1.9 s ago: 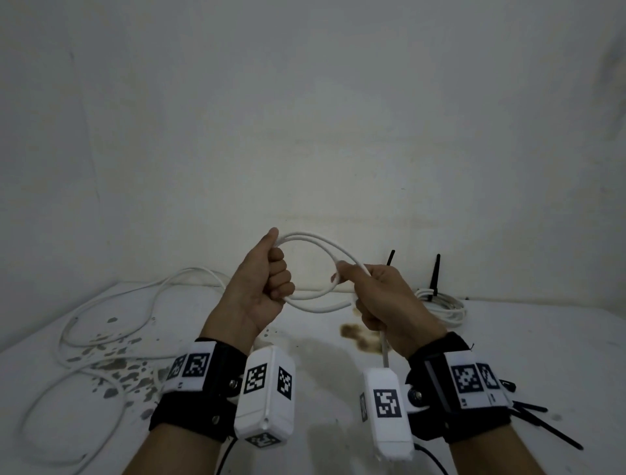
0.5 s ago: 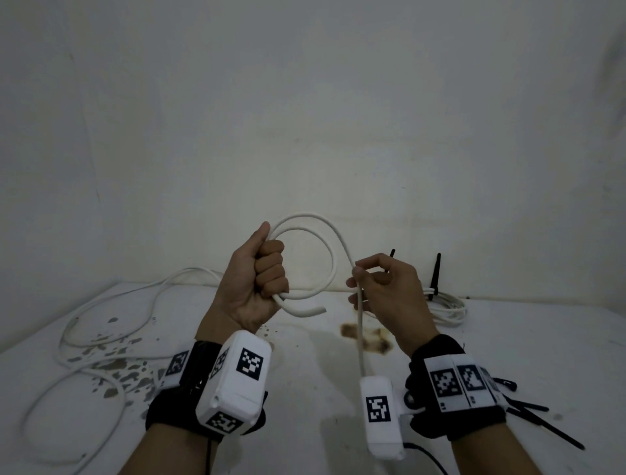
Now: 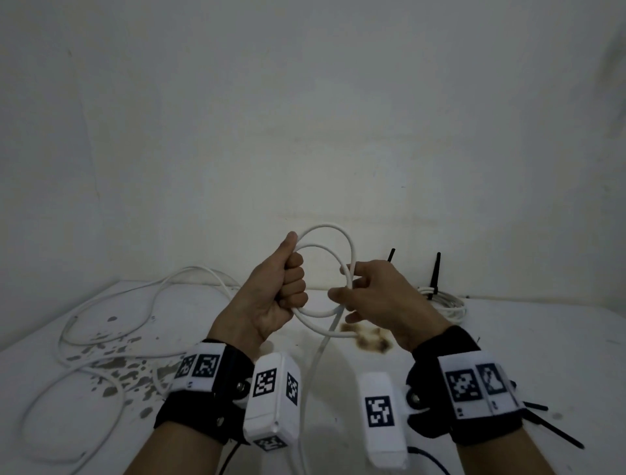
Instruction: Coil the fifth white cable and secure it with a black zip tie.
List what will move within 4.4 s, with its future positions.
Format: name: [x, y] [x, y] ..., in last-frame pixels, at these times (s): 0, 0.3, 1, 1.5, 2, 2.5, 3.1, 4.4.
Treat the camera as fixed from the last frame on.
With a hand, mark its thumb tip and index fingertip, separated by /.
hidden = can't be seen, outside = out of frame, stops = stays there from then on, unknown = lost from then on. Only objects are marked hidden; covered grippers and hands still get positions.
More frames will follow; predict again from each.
white cable: [325, 281] [337, 286] [347, 307] [336, 295] [325, 281] [295, 284] [262, 272] [265, 257]
left hand: [294, 232]/[280, 268] [314, 237]/[299, 271] [334, 266]/[325, 299] [313, 258]/[311, 284] [304, 238]/[319, 268] [249, 240]/[248, 269] [194, 267]/[190, 276] [210, 251]/[202, 256]
right hand: [331, 288]/[335, 282] [336, 279]/[353, 268] [361, 288]/[352, 267] [347, 275]/[357, 257] [321, 297]/[324, 315] [366, 249]/[379, 274] [399, 256]/[391, 254] [302, 266]/[308, 294]

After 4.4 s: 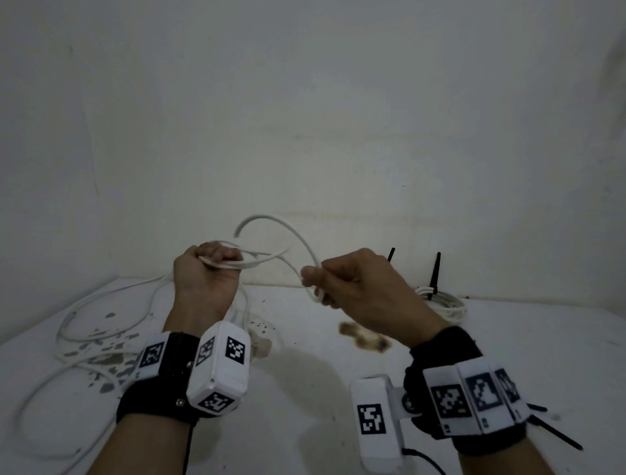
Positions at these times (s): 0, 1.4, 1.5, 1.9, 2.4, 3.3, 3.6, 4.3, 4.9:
white cable: [264, 255] [329, 295] [326, 297] [311, 295] [320, 294] [317, 283] [297, 276] [285, 259] [331, 283]
left hand: [209, 247]/[201, 252] [321, 259]/[306, 280] [322, 252]/[304, 280] [305, 245]/[274, 268] [305, 241]/[282, 272] [300, 229]/[285, 258] [275, 227]/[261, 256] [253, 237]/[248, 262] [313, 246]/[338, 282]
right hand: [302, 263]/[307, 292] [364, 237]/[360, 243] [366, 237]/[363, 245] [345, 259]/[358, 258] [364, 241]/[356, 251] [311, 295]/[323, 279] [316, 293]/[328, 292] [330, 262]/[308, 284] [356, 235]/[346, 266]

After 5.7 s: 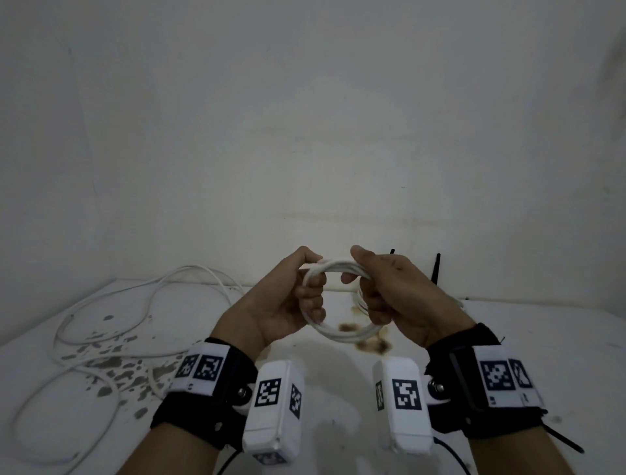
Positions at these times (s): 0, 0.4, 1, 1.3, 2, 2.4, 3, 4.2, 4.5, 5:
white cable: [341, 301] [343, 337] [344, 321] [344, 319] [398, 336] [415, 348] [422, 351] [384, 329] [378, 326] [373, 332]
black zip tie: [489, 394] [489, 394] [489, 394] [489, 394] [489, 394] [474, 383] [503, 358] [378, 287] [370, 279] [372, 283]
left hand: [322, 265]/[316, 286] [347, 271]/[332, 311] [342, 256]/[339, 294] [342, 267]/[336, 293] [394, 291]/[397, 316] [412, 304]/[415, 329] [414, 303]/[409, 328] [376, 271]/[379, 290] [376, 274]/[371, 292] [377, 284]/[383, 295]
right hand: [351, 248]/[342, 285] [344, 280]/[347, 306] [354, 263]/[359, 280] [351, 263]/[350, 282] [467, 369]/[483, 374] [477, 389]/[476, 384] [482, 321]/[489, 334] [382, 313]/[384, 305] [371, 308]/[374, 303] [375, 296]/[382, 299]

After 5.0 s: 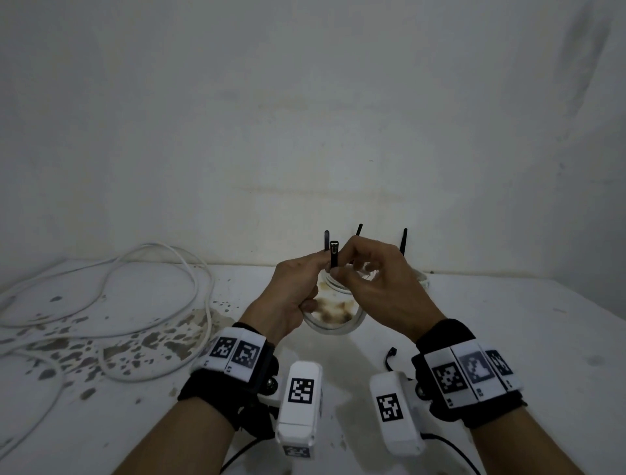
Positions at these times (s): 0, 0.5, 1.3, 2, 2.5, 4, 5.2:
white cable: [333, 303] [328, 305] [329, 304] [326, 301] [335, 299] [300, 291] [299, 276]
black zip tie: [332, 253] [347, 260] [349, 269] [331, 258] [354, 246] [299, 267] [297, 261]
left hand: [339, 255]/[343, 265] [343, 259]/[349, 254] [348, 261]/[358, 269] [326, 246]/[334, 257] [342, 245]/[348, 259] [274, 287]/[281, 285] [272, 273]/[274, 274]
right hand: [335, 267]/[342, 268] [358, 253]/[352, 231] [352, 249]/[347, 250] [342, 248]/[332, 247] [371, 222]/[366, 222] [317, 298]/[323, 287] [314, 285]/[307, 288]

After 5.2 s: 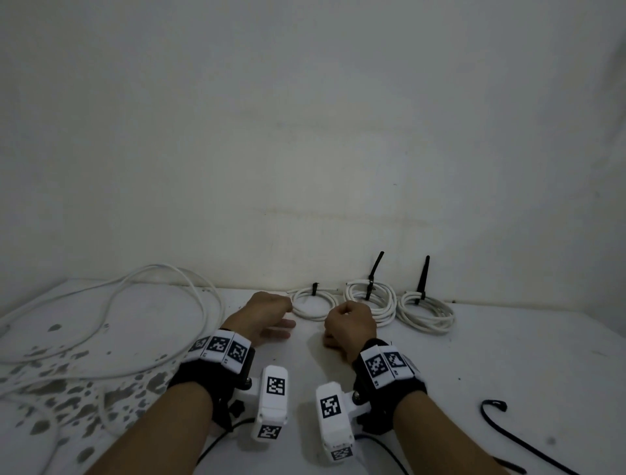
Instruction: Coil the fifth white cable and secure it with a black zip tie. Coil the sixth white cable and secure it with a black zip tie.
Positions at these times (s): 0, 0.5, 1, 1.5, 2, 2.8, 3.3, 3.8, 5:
white cable: [127, 323] [127, 323] [127, 323] [142, 354] [162, 235] [263, 139] [346, 273] [371, 356] [353, 311]
left hand: [288, 304]/[290, 306] [142, 330]/[153, 323] [65, 437]/[103, 386] [129, 426]/[139, 411] outside [107, 219]/[87, 239] [190, 217]/[189, 217] [327, 290]/[336, 315] [306, 259]/[280, 296]
right hand: [334, 319]/[326, 322] [194, 376]/[202, 358] [172, 433]/[172, 410] [195, 405]/[193, 387] [236, 250]/[263, 277] [338, 2]/[326, 48] [317, 213]/[321, 244] [336, 281]/[355, 299] [409, 223]/[404, 254]

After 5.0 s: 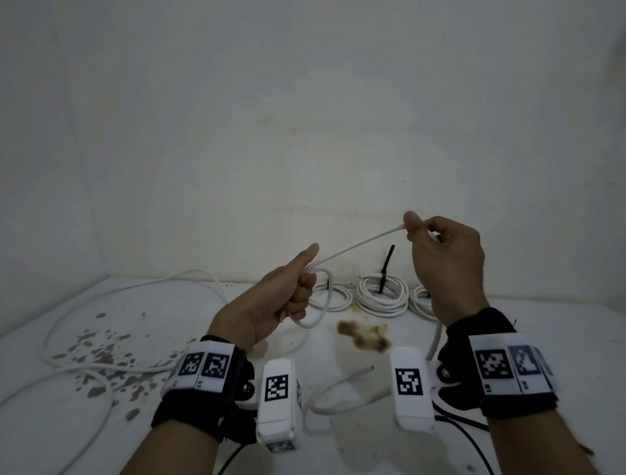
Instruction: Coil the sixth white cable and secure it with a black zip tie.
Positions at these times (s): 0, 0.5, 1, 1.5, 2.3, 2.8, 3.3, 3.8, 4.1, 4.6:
white cable: [362, 294] [356, 292] [332, 307] [336, 296] [331, 289] [316, 271] [305, 288] [296, 277] [309, 291] [309, 292]
left hand: [318, 246]/[295, 278] [299, 254]/[320, 271] [312, 245]/[303, 271] [319, 239]/[312, 270] [318, 239]/[299, 277] [255, 226]/[245, 256] [252, 239]/[245, 265] [253, 239]/[245, 264] [275, 239]/[259, 266] [301, 247]/[279, 269]
right hand: [410, 209]/[407, 239] [405, 219]/[399, 235] [329, 255]/[323, 262] [351, 236]/[342, 265] [349, 231]/[350, 249] [357, 280]/[365, 249] [301, 466]/[302, 438] [346, 298]/[330, 296] [341, 285]/[330, 278] [310, 258]/[329, 290]

